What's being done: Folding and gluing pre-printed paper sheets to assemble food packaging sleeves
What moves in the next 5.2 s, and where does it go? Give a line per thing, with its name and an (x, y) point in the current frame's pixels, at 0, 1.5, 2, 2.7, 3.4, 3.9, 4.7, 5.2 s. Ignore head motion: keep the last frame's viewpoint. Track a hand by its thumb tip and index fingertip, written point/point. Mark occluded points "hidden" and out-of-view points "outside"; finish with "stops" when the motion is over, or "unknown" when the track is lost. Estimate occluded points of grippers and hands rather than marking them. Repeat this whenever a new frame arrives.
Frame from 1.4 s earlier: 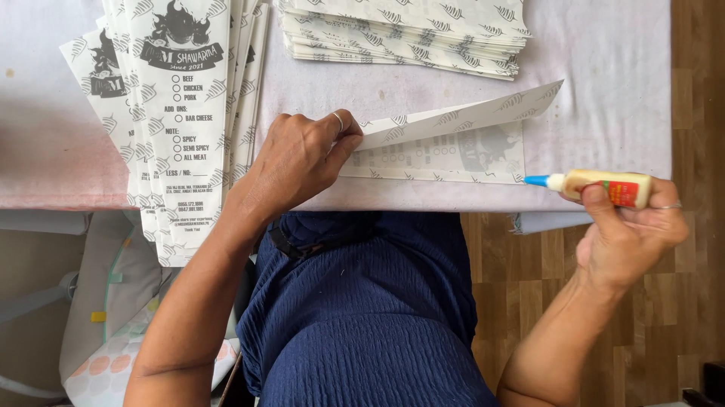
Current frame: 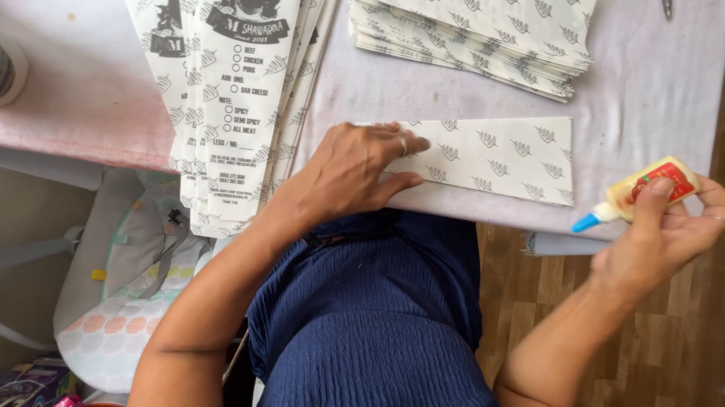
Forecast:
glue bottle with blue tip: (643, 192) (650, 201) (650, 201) (650, 201) (616, 192) (613, 192) (508, 171) (451, 155)
printed paper sleeve: (464, 158) (470, 154) (414, 176) (242, 90) stops
printed paper sleeve: (487, 16) (487, 16) outside (479, 137) (474, 137) (481, 137) (472, 133) (474, 127)
left hand: (421, 179)/(427, 145) (404, 216)/(399, 130) (385, 175)/(399, 132) (407, 157)/(420, 122) (421, 138)/(401, 149) (413, 124)/(407, 126) (408, 112)/(403, 120) (405, 117)/(404, 119)
right hand: (665, 179)/(691, 185) (511, 173)/(565, 116) (554, 47)/(563, 21) (573, 171)/(568, 154) (609, 194)/(643, 192) (606, 186)/(640, 193) (502, 171)/(530, 168) (449, 163)/(474, 147)

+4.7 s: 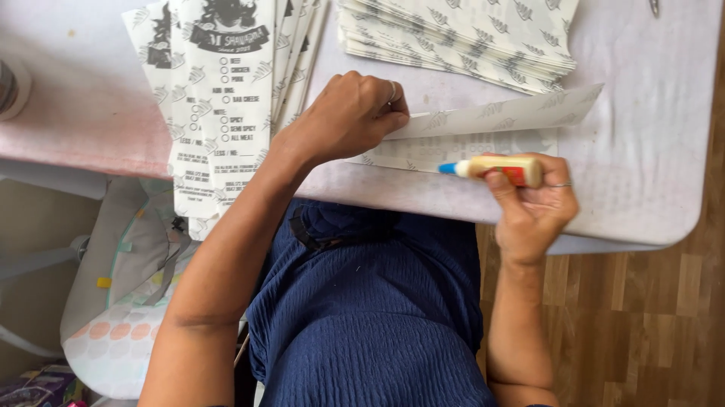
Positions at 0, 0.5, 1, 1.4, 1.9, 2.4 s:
glue bottle with blue tip: (498, 170) (439, 155) (617, 166) (621, 181) stops
left hand: (398, 114)/(394, 122) (395, 119)/(395, 122) (416, 160)/(425, 140) (418, 164)/(428, 144) (413, 166)/(427, 140) (470, 221)/(444, 134)
right hand: (492, 170)/(520, 166) (438, 163)/(462, 147) (606, 168)/(621, 151) (538, 184)/(540, 178) (526, 119)/(546, 92) (513, 134)/(553, 95)

